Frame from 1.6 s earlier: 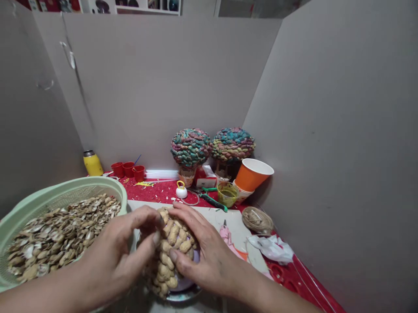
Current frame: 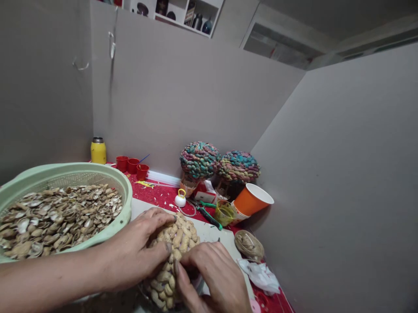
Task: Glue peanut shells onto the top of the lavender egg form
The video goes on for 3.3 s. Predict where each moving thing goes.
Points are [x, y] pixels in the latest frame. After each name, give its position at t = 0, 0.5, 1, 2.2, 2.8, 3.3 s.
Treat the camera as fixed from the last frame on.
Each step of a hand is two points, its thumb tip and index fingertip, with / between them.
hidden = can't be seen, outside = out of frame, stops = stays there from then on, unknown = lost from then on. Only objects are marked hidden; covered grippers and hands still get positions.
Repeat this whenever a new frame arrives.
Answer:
lavender egg form partly covered with peanut shells: [171, 259] [171, 259] [176, 260] [179, 257] stops
left hand: [164, 243]/[180, 223] [165, 246]/[177, 223] [166, 246]/[180, 224] [168, 251]/[178, 223] [170, 247]/[180, 224] [168, 251]/[178, 224]
right hand: [185, 263]/[184, 275] [186, 262]/[182, 269] [197, 274]/[202, 235] [190, 270]/[200, 220] stops

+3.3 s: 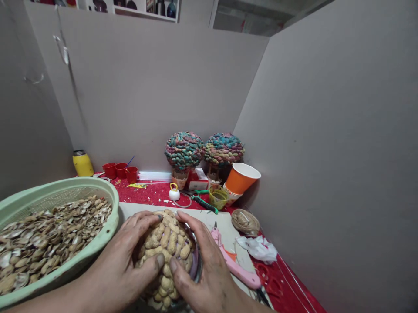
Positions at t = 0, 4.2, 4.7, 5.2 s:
lavender egg form partly covered with peanut shells: [166, 256] [159, 247] stops

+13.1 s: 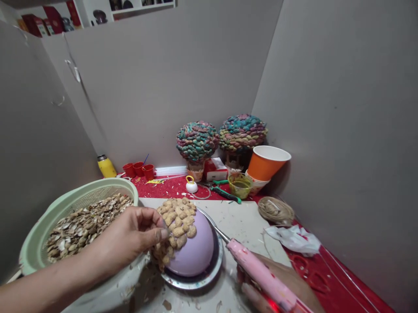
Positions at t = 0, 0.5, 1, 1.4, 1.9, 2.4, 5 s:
pink hot glue gun: hidden hidden [259, 233] [238, 224] [237, 228] [238, 231] [271, 303]
left hand: [176, 238]/[167, 238] [178, 223]/[170, 231] [181, 218]/[168, 225] [179, 227]/[166, 227] [174, 226]/[168, 230] [165, 232]/[175, 240] outside/[222, 304]

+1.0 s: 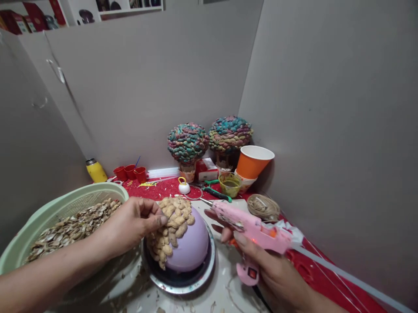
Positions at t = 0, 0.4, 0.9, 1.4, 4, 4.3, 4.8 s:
lavender egg form partly covered with peanut shells: [178, 235] [178, 235] [178, 235] [177, 239] [177, 245] stops
pink hot glue gun: [248, 231] [228, 224] [227, 228] [228, 231] [261, 301] [266, 305] outside
peanut shell piece: hidden hidden hidden hidden [224, 311] outside outside
left hand: [172, 222]/[160, 229] [170, 231]/[157, 231] [166, 231]/[160, 235] [156, 237]/[167, 244] outside/[215, 307] [230, 310]/[222, 303] outside
right hand: [232, 227]/[217, 234] [215, 226]/[199, 231] [215, 234]/[199, 236] [215, 236]/[202, 239] [223, 303]/[234, 310] [235, 308]/outside outside

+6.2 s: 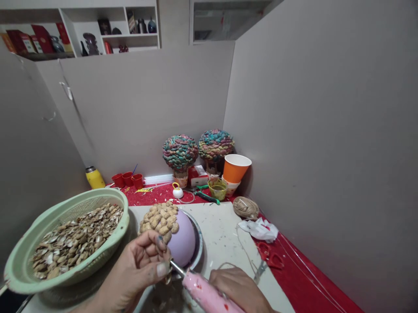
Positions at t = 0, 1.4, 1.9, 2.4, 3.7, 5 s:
left hand: [169, 266]/[163, 252] [167, 265]/[159, 250] [167, 264]/[161, 247] [167, 260]/[164, 243] [165, 254]/[158, 236] [169, 264]/[161, 244]
right hand: [222, 301]/outside [215, 295]/[215, 304] [207, 302]/[217, 304] [207, 312]/outside [202, 306]/outside [222, 303]/[219, 312]

